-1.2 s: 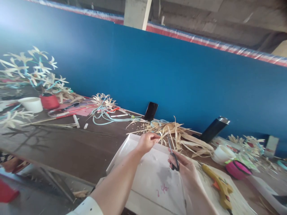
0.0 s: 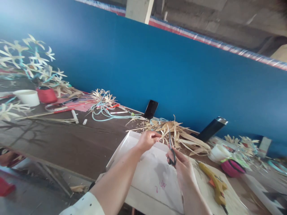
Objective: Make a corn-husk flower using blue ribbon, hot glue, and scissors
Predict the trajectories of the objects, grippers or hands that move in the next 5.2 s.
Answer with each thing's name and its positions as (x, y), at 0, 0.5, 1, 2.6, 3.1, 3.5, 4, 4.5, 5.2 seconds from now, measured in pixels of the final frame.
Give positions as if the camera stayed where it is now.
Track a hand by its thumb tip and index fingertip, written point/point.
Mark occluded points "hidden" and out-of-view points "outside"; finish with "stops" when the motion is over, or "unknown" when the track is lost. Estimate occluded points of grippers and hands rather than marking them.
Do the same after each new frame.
black-handled scissors: (171, 150) (173, 150) (173, 151) (173, 154) (202, 172) (200, 176) (197, 180) stops
small corn-husk flower: (163, 136) (164, 136) (163, 135) (164, 138) (163, 137) (163, 138) (158, 129) (158, 133) (158, 133)
left hand: (161, 138)/(161, 137) (160, 138)/(161, 137) (160, 137)/(161, 136) (161, 139)/(162, 138) (162, 139)/(162, 138) (161, 139)/(162, 138) (157, 133)/(158, 132) stops
right hand: (170, 151)/(169, 146) (170, 152)/(169, 146) (171, 153)/(169, 147) (170, 154)/(170, 148) (200, 178)/(208, 183) unknown

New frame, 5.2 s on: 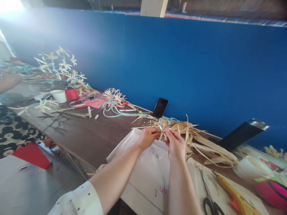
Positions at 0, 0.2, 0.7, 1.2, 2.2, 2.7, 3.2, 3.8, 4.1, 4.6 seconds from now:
small corn-husk flower: (163, 132) (162, 132) (162, 132) (163, 132) (164, 134) (165, 136) (163, 136) (162, 131) (161, 129) (165, 126)
left hand: (162, 134)/(164, 133) (161, 133)/(164, 133) (161, 133)/(162, 134) (163, 133)/(164, 134) (163, 137)/(163, 140) (162, 138)/(164, 140) (160, 138)/(161, 140) (160, 132)/(161, 133) (160, 130)/(160, 129) (162, 132)/(164, 127)
right hand: (166, 129)/(167, 129) (166, 129)/(167, 130) (165, 130)/(168, 132) (167, 129)/(168, 131) (167, 129)/(166, 130) (166, 131)/(168, 132) (163, 131)/(166, 134) (170, 130)/(170, 129) (159, 133)/(159, 129) (162, 130)/(163, 129)

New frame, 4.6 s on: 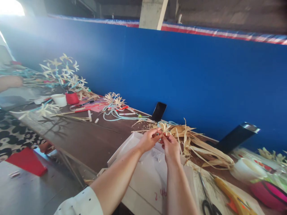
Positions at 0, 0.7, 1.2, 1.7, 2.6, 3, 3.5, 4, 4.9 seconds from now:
left hand: (162, 135)/(163, 130) (161, 138)/(163, 139) (159, 139)/(163, 140) (158, 128)/(157, 129) (158, 130)/(156, 132) (157, 129)/(155, 132) (157, 128)/(155, 132) (158, 129)/(156, 132) (162, 136)/(162, 135)

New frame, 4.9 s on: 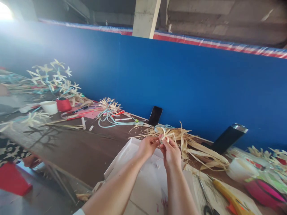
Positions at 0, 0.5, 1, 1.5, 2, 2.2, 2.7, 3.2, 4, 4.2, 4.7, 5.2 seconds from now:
small corn-husk flower: (165, 137) (160, 135) (163, 134) (163, 137) (163, 134) (164, 134) (181, 136) (173, 136) (166, 136) (167, 135) (165, 134) (157, 128)
small piece of blue ribbon: hidden hidden (157, 138) hidden hidden hidden (162, 143) (163, 143) (162, 143) (162, 143) (162, 144) (156, 141)
left hand: (160, 141)/(160, 140) (159, 137)/(160, 142) (162, 141)/(162, 146) (161, 143)/(162, 145) (159, 141)/(161, 142) (160, 140)/(161, 143) (159, 145)/(160, 146) (160, 139)/(160, 141) (160, 141)/(160, 144) (160, 142)/(161, 144) (161, 143)/(161, 143) (153, 136)/(154, 136)
right hand: (162, 138)/(162, 135) (162, 138)/(162, 134) (162, 138)/(161, 136) (162, 139)/(164, 141) (160, 140)/(160, 136) (162, 138)/(162, 136) (176, 137)/(176, 137) (170, 137)/(171, 137) (164, 137)/(164, 136) (164, 138)/(164, 136) (163, 138)/(164, 136) (161, 138)/(163, 135)

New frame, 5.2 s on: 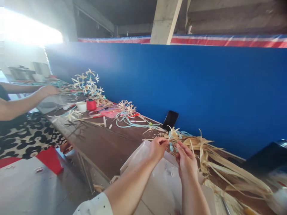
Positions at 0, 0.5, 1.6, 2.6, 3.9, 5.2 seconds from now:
small corn-husk flower: (173, 133) (158, 114) (139, 120) (141, 121) (145, 123) (145, 123)
left hand: (168, 141)/(168, 141) (156, 123)/(155, 123) (143, 128)/(143, 129) (144, 125)/(142, 126) (174, 145)/(176, 144) (173, 144)/(171, 147)
right hand: (177, 144)/(178, 141) (173, 144)/(173, 142) (171, 145)/(170, 143) (171, 145)/(170, 143) (180, 146)/(181, 143) (174, 145)/(174, 144)

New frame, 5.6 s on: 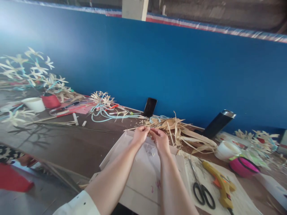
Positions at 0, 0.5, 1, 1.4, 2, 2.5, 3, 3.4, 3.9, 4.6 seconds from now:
left hand: (149, 128)/(149, 133) (153, 128)/(151, 132) (151, 127)/(149, 131) (150, 125)/(151, 128) (152, 128)/(150, 132) (145, 122)/(144, 128) (155, 131)/(152, 136) (152, 129)/(148, 137) (153, 129)/(155, 130) (152, 129)/(151, 133)
right hand: (151, 130)/(150, 129) (152, 130)/(152, 129) (150, 130)/(150, 129) (153, 130)/(153, 128) (151, 130)/(152, 128) (155, 129)/(156, 128) (168, 128)/(168, 129) (169, 128)/(169, 130) (158, 128)/(157, 130) (154, 129)/(153, 131)

